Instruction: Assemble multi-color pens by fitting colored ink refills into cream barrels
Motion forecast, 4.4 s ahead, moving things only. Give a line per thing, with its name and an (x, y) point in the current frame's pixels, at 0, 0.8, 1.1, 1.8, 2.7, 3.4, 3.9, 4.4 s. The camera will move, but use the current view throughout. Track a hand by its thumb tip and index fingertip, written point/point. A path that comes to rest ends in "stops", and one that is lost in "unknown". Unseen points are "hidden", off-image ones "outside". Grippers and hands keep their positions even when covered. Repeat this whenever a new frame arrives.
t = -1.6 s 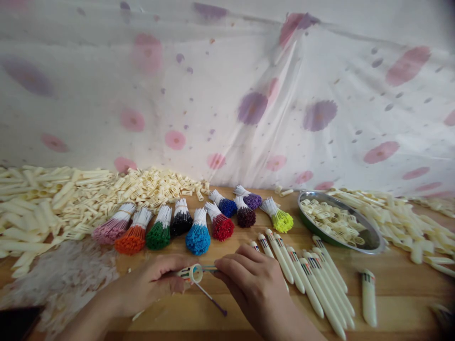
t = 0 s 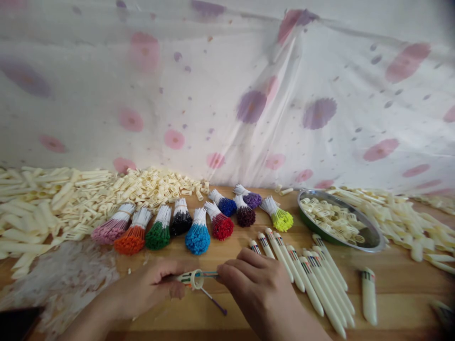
cream slotted pen barrel: (189, 278) (187, 257) (175, 236) (170, 235) (178, 243) (176, 241) (181, 246) (183, 250)
teal metal tweezers: (213, 275) (219, 260) (222, 256) (227, 272) stops
red ink refill: hidden hidden hidden hidden hidden (226, 232) (217, 246) (216, 251)
left hand: (193, 290)/(205, 274) (187, 259)/(196, 245) (173, 244)/(182, 227) (173, 239)/(172, 233) (180, 246)/(184, 243) (177, 246)/(183, 238) (174, 248)/(186, 238) (177, 252)/(189, 242)
right hand: (223, 272)/(224, 287) (227, 261)/(223, 260) (226, 259)/(227, 259) (218, 219)/(223, 217) (219, 227)/(222, 219) (231, 240)/(239, 247) (240, 247)/(242, 257) (237, 251)/(242, 263)

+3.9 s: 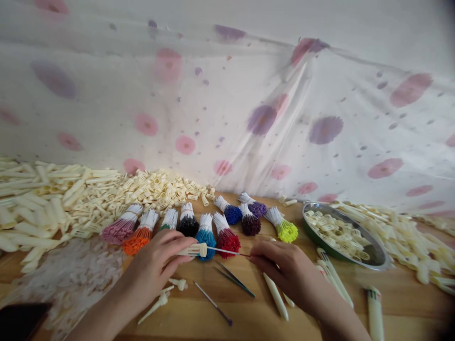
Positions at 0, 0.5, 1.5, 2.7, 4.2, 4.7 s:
cream slotted pen barrel: (192, 250) (193, 254) (197, 261) (203, 268) (197, 256) (199, 258)
teal metal tweezers: (235, 279) (235, 279) (235, 279) hidden (221, 269) (221, 270)
red ink refill: (227, 252) (227, 257) (224, 264) hidden hidden hidden
left hand: (186, 252)/(197, 242) (187, 255)/(199, 246) (190, 261)/(204, 253) (192, 265)/(208, 258) (185, 251)/(200, 246) (188, 253)/(203, 248)
right hand: (251, 255)/(252, 265) (248, 259)/(252, 271) (239, 264)/(242, 277) (216, 284)/(218, 273) (223, 274)/(222, 286) (224, 274)/(224, 289)

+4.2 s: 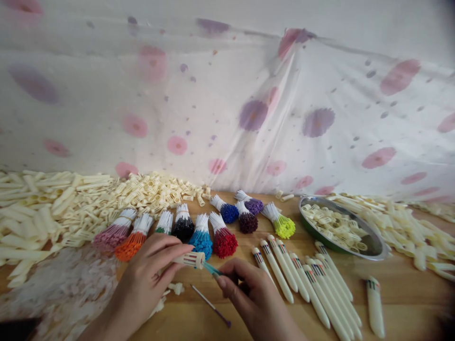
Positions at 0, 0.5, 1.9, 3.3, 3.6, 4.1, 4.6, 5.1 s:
cream slotted pen barrel: (189, 260) (192, 261) (189, 278) (193, 280) (191, 269) (195, 274) (193, 277) (187, 279)
teal metal tweezers: (214, 272) (214, 273) (210, 299) (217, 285) (220, 278) (219, 283) (221, 287) (213, 296)
left hand: (177, 255)/(193, 249) (180, 257)/(195, 250) (192, 267)/(188, 272) (184, 280)/(204, 267) (185, 270)/(199, 257) (197, 282)/(206, 269) (197, 284)/(203, 271) (193, 278)/(190, 273)
right hand: (217, 276)/(216, 289) (218, 276)/(218, 292) (215, 301)/(210, 312) (228, 291)/(221, 297) (228, 281)/(222, 285) (228, 288)/(222, 291) (233, 291)/(226, 299) (226, 298)/(223, 313)

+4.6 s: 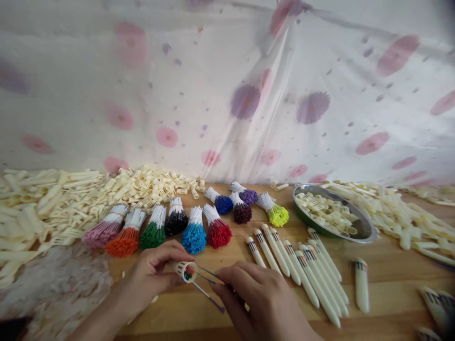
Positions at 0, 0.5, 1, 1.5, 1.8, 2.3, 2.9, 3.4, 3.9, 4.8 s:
cream slotted pen barrel: (183, 270) (177, 272) (180, 272) (183, 271) (187, 272) (187, 274) (192, 280) (191, 277) (191, 276) (186, 269)
teal metal tweezers: (210, 278) (202, 287) (203, 293) (205, 291) (211, 296) (211, 284) (214, 285) (215, 281) stops
left hand: (189, 276)/(194, 263) (184, 270)/(180, 266) (179, 259)/(178, 266) (184, 262)/(184, 267) (173, 264)/(194, 261) (168, 269)/(193, 263) (175, 274)/(201, 261) (176, 271)/(201, 258) (176, 270)/(201, 258) (191, 271)/(194, 263)
right hand: (222, 281)/(216, 289) (214, 288)/(213, 303) (209, 295)/(208, 309) (214, 287)/(214, 310) (218, 290)/(217, 306) (220, 285)/(216, 299) (221, 288)/(217, 294) (220, 287)/(218, 286) (222, 286)/(220, 287) (223, 286)/(219, 287)

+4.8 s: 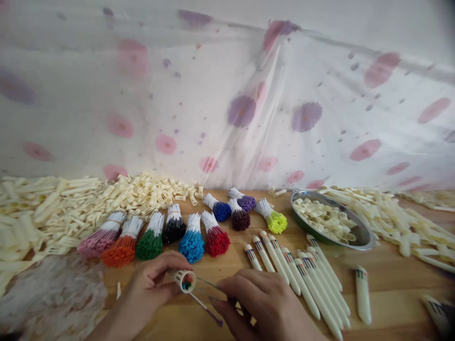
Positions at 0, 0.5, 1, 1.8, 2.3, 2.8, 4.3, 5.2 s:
cream slotted pen barrel: (183, 279) (184, 286) (182, 283) (188, 284) (183, 290) (171, 261) (171, 259) (177, 265)
teal metal tweezers: (214, 289) (214, 304) (201, 304) (199, 295) hidden (216, 277) (213, 302) (213, 302)
bundle of dark blue refills: (218, 207) (218, 207) (218, 207) (218, 207) (218, 207) (218, 207) (225, 210) (231, 228)
left hand: (189, 281)/(191, 272) (193, 286)/(189, 277) (191, 276)/(184, 277) (186, 278)/(200, 272) (164, 286)/(192, 273) (174, 269)/(177, 253) (174, 266)/(175, 252) (186, 269)/(188, 263)
right hand: (220, 296)/(216, 298) (221, 297)/(217, 308) (211, 302)/(206, 312) (219, 298)/(218, 313) (221, 299)/(213, 304) (227, 271)/(230, 276) (222, 204)/(224, 198) (242, 219)/(244, 224)

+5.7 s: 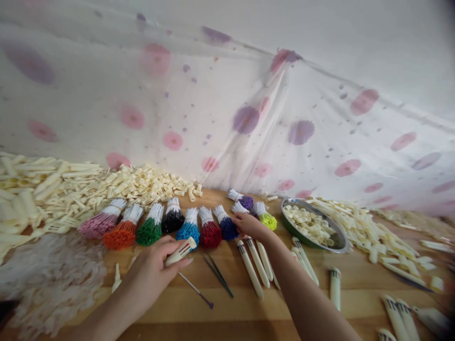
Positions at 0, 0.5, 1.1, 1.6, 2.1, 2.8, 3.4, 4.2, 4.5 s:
cream slotted pen barrel: (180, 252) (184, 264) (170, 275) (174, 286) (178, 292) (178, 296) (178, 294) (171, 278) (166, 271)
dark blue ink refill: hidden (219, 254) (215, 272) (208, 286) (197, 295) hidden hidden hidden hidden
left hand: (187, 257)/(191, 251) (187, 270)/(192, 246) (170, 281)/(170, 277) (174, 291)/(174, 288) (180, 300)/(180, 295) (183, 304)/(181, 297) (183, 302)/(178, 298) (177, 283)/(173, 277) (174, 279)/(169, 273)
right hand: (226, 222)/(227, 220) (245, 258)/(249, 274) (244, 273)/(243, 279) (227, 285)/(232, 297) (202, 303)/(202, 301) (205, 295)/(197, 296) (201, 288)/(197, 292) (214, 269)/(212, 265) (214, 279)/(217, 273)

